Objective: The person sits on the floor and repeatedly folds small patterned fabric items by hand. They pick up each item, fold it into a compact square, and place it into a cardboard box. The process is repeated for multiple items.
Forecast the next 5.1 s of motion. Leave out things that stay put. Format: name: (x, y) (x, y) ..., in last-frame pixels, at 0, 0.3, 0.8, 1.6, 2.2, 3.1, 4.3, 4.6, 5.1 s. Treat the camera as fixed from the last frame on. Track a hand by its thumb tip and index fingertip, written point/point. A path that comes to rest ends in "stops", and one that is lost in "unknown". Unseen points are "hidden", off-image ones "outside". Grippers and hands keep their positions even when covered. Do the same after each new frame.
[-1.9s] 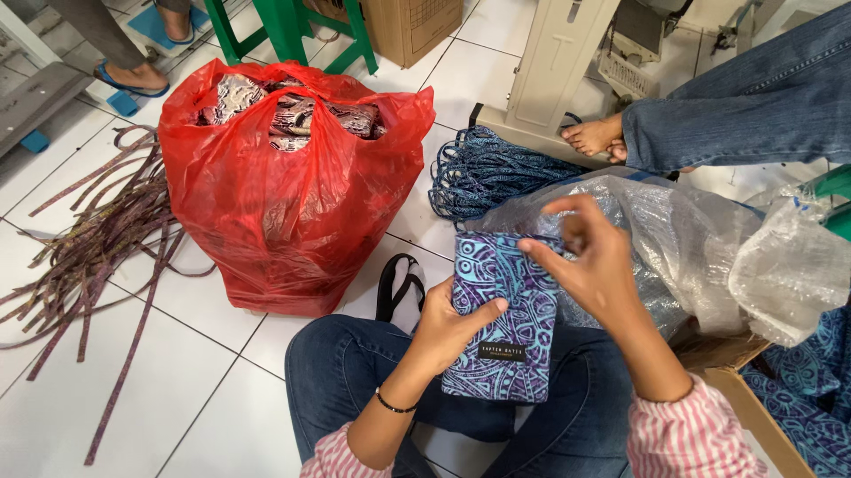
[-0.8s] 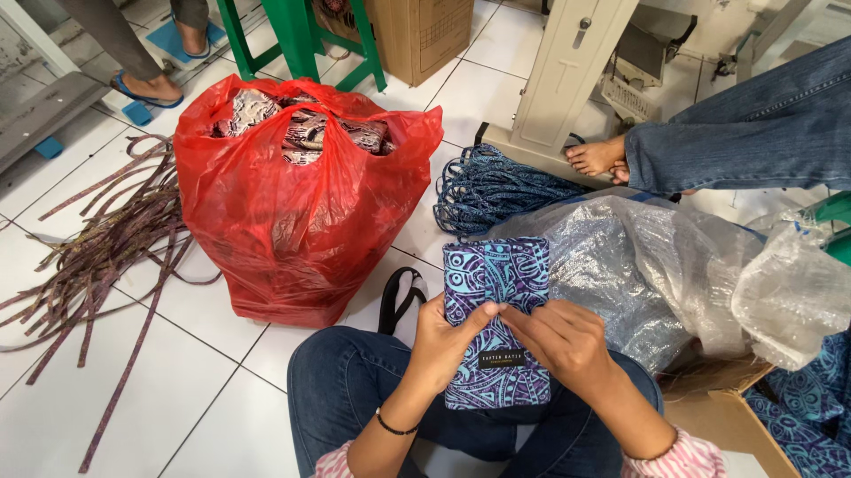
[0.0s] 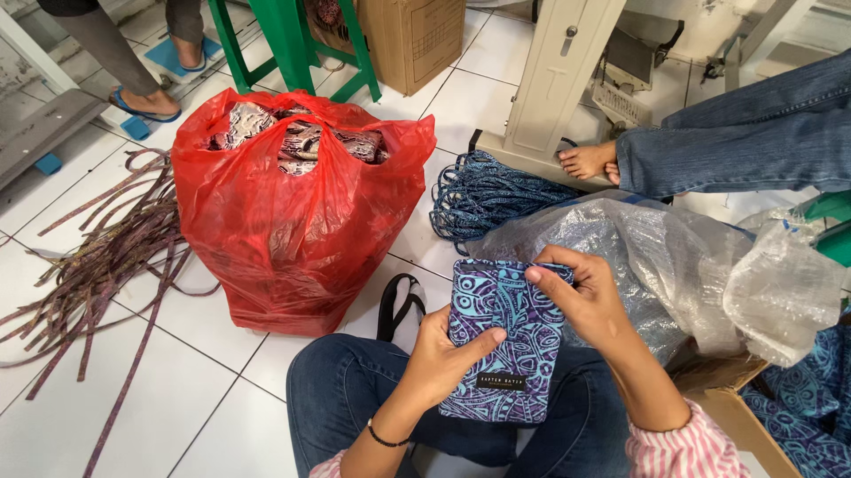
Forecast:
purple and blue patterned fabric pouch: (503, 340) (501, 337) (502, 329) (503, 324) (497, 323) (499, 323) (499, 346) (503, 371) (502, 380)
left hand: (501, 333)/(502, 318) (499, 327)/(498, 311) (472, 269)/(487, 267) (498, 315)/(498, 301) (485, 308)/(490, 297) (477, 304)/(491, 303) (500, 339)/(498, 320) (501, 356)/(502, 333) (502, 364)/(505, 341)
right hand: (530, 274)/(535, 286) (513, 294)/(516, 290) (505, 312)/(504, 291) (510, 287)/(510, 274) (508, 312)/(503, 301) (508, 317)/(504, 303) (519, 290)/(525, 293) (531, 313)/(504, 259) (533, 324)/(505, 292)

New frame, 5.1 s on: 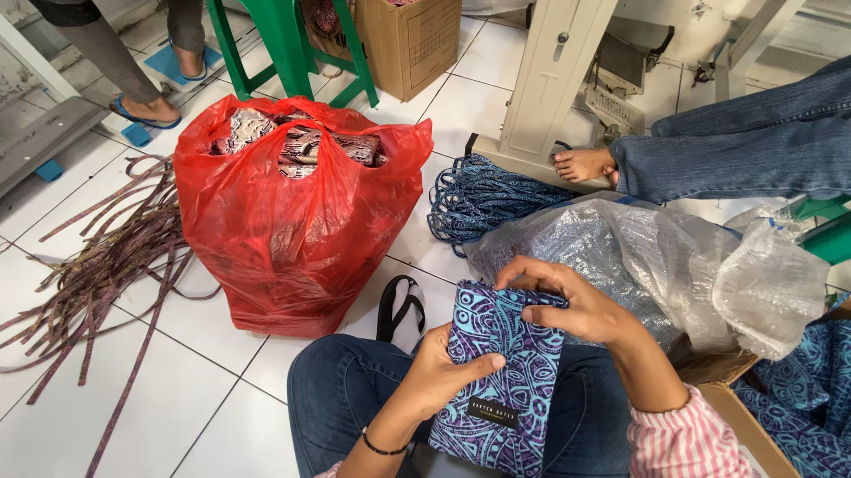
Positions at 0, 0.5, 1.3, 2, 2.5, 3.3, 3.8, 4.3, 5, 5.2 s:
purple and blue patterned fabric pouch: (500, 376) (500, 365) (497, 355) (494, 362) (490, 356) (450, 316) (452, 322) (471, 333) (472, 324) (474, 323)
small white chalk piece: hidden hidden hidden hidden hidden hidden (553, 300) (481, 315) (478, 327) (480, 327)
left hand: (500, 360)/(502, 338) (501, 353)/(500, 332) (493, 336)/(495, 323) (500, 352)/(495, 320) (492, 341)/(488, 314) (445, 304)/(439, 283) (447, 310)/(439, 287) (472, 328)/(461, 310) stops
right hand: (529, 320)/(501, 290) (519, 311)/(500, 273) (507, 306)/(497, 270) (508, 338)/(484, 269) (512, 312)/(502, 258) (549, 336)/(521, 317) (550, 307)/(547, 288) (485, 320)/(491, 313) (479, 331)/(487, 325) (480, 331)/(488, 326)

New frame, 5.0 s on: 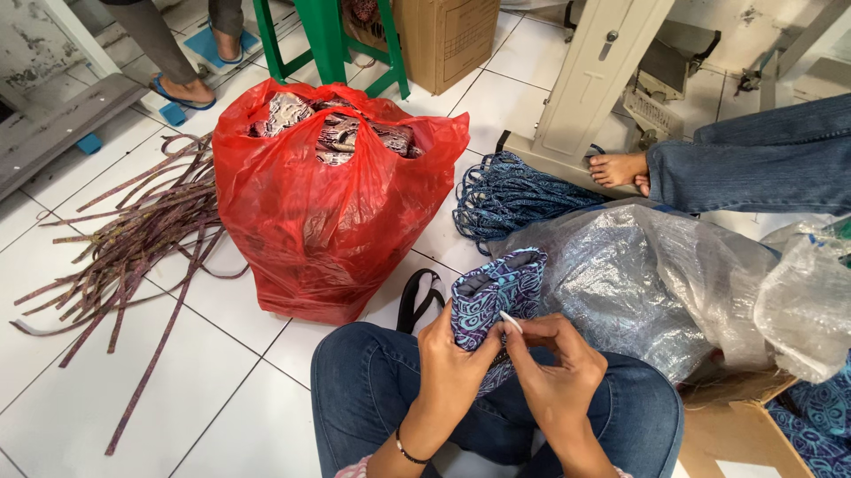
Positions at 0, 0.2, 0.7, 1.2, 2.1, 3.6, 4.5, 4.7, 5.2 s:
purple and blue patterned fabric pouch: (497, 319) (501, 317) (502, 316) (513, 314) (549, 325) outside stops
small white chalk piece: (511, 321) (513, 322) (518, 317) (529, 317) hidden hidden hidden hidden hidden
large translucent plastic sack: (678, 292) (678, 292) (678, 292) (678, 292) (678, 292) (663, 257) (650, 262) (654, 261) (658, 276)
left hand: (501, 323)/(489, 300) (504, 322)/(492, 299) (509, 321)/(497, 297) (520, 320)/(509, 298) (536, 292)/(540, 274) (460, 322)/(454, 308) (468, 335)/(460, 320) stops
right hand: (511, 325)/(520, 321) (512, 326)/(521, 321) (518, 321)/(527, 318) (527, 320)/(536, 316) (582, 366)/(569, 350) (727, 260)/(721, 264) (711, 264)/(710, 268) (699, 277)/(699, 281) (726, 323)/(729, 327)

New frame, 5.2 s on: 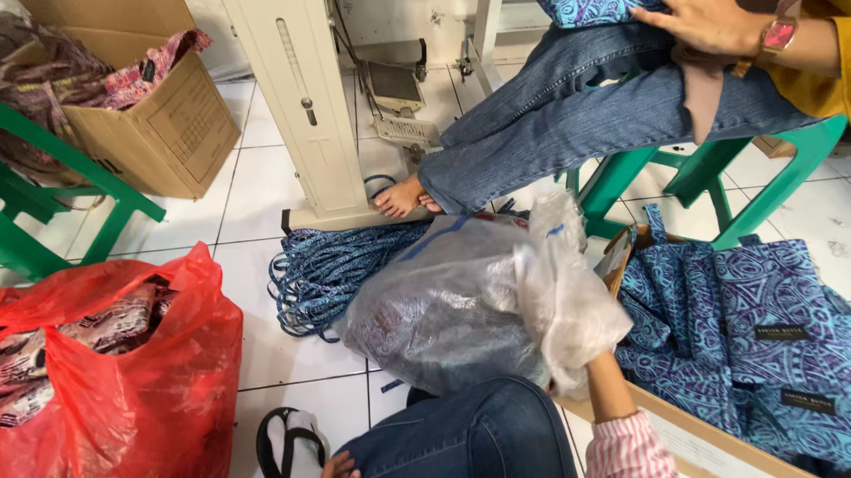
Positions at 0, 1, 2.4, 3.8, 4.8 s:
turquoise patterned fabric pouch: hidden (511, 288) (453, 477) (437, 426) (402, 477)
large translucent plastic sack: (479, 299) (477, 310) (474, 358) stops
left hand: (363, 447)/(349, 432) (392, 322)/(385, 305) (398, 460)/(388, 436) (369, 460)/(374, 441) outside
right hand: (552, 296)/(556, 296) (524, 300)/(544, 300) (457, 417)/(457, 393) (459, 372)/(455, 372) (432, 476)/(427, 449)

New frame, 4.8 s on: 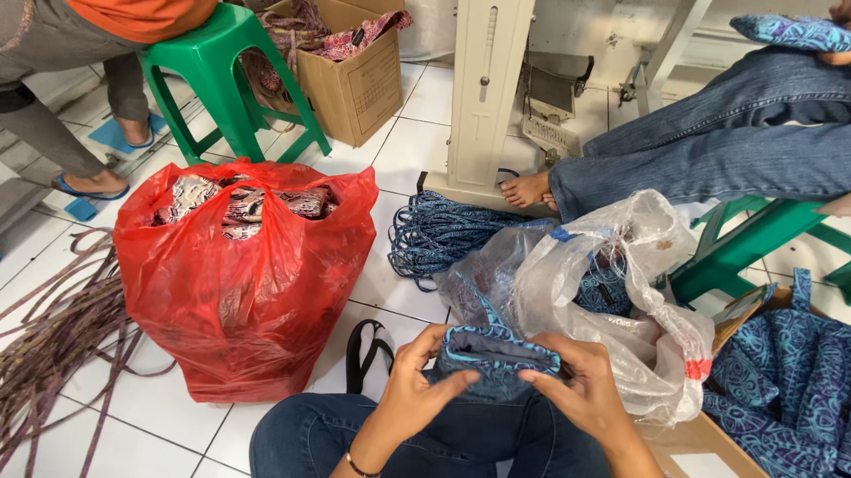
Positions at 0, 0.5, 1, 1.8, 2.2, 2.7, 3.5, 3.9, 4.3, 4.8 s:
turquoise patterned fabric pouch: (499, 361) (492, 342) (475, 318) (476, 393) (469, 408) (468, 403) (466, 394) (457, 395) (461, 395) (469, 373)
left hand: (474, 374)/(468, 346) (466, 328)/(473, 318) (457, 324)/(457, 325) (461, 376)/(459, 353) (450, 360)/(453, 354) (458, 353)/(461, 348) (435, 324)/(445, 323) (442, 338)/(434, 317) (451, 336)/(443, 314) (460, 333)/(449, 306)
right hand: (522, 373)/(522, 353) (522, 296)/(527, 311) (498, 322)/(485, 327) (502, 384)/(508, 373) (499, 362)/(497, 369) (475, 341)/(486, 347) (484, 365)/(455, 336) (509, 344)/(499, 335) (475, 317)/(476, 333) (474, 356)/(474, 343)

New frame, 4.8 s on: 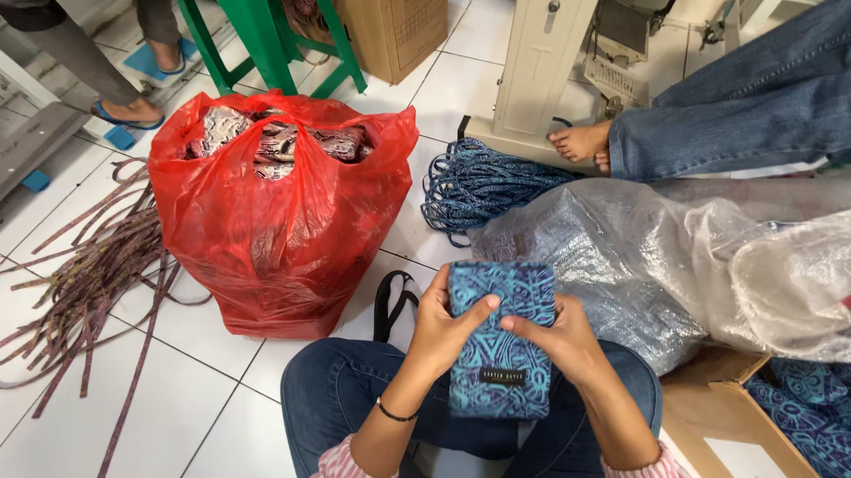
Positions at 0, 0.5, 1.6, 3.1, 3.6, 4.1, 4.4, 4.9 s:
turquoise patterned fabric pouch: (501, 340) (510, 330) (506, 365) (498, 350) (488, 340) (477, 332) (478, 332) (487, 351)
left hand: (496, 300)/(486, 270) (492, 320)/(495, 313) (504, 355)/(506, 339) (451, 291)/(470, 301) (442, 285)/(461, 287) (439, 282)/(451, 279) (466, 291)/(462, 279) (481, 305)/(478, 290)
right hand: (506, 324)/(506, 310) (515, 310)/(515, 300) (537, 292)/(552, 310) (489, 322)/(491, 307) (507, 337)/(491, 315) (495, 338)/(483, 317) (497, 340)/(488, 323) (503, 282)/(507, 292)

